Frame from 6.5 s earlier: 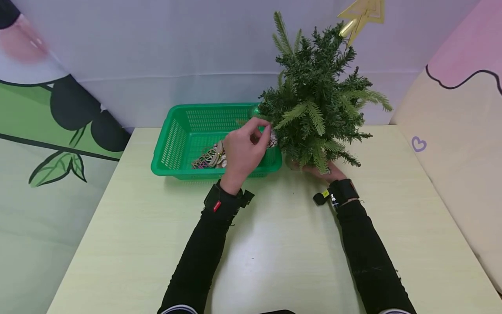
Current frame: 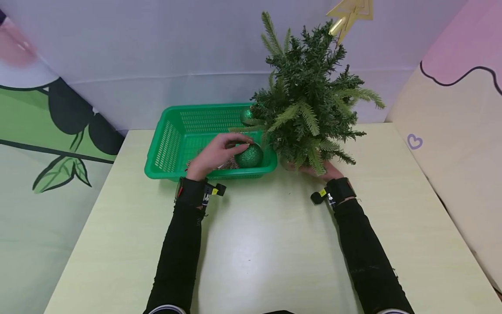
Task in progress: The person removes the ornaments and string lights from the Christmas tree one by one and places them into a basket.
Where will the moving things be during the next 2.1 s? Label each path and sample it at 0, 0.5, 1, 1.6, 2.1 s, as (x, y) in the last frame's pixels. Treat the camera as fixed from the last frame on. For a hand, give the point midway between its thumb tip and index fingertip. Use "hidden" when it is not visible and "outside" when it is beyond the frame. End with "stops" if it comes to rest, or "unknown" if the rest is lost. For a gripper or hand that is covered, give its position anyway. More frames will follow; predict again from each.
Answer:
left hand: (244, 145) (235, 140) (234, 130) (240, 138) (242, 139)

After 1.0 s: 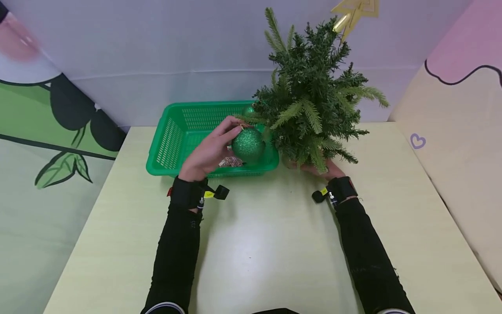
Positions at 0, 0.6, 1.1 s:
large green glitter ball: (248, 145) (249, 155) (244, 160)
left hand: (236, 128) (242, 136) (244, 137)

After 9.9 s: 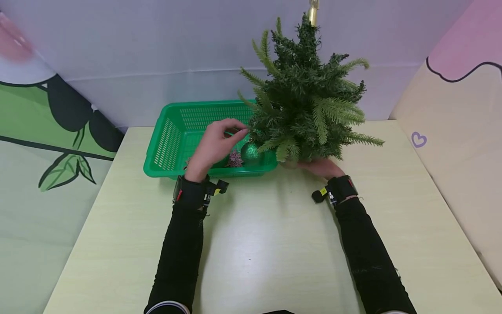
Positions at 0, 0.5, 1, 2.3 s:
small shiny green ball: (251, 153) (249, 151) (249, 150) (242, 142)

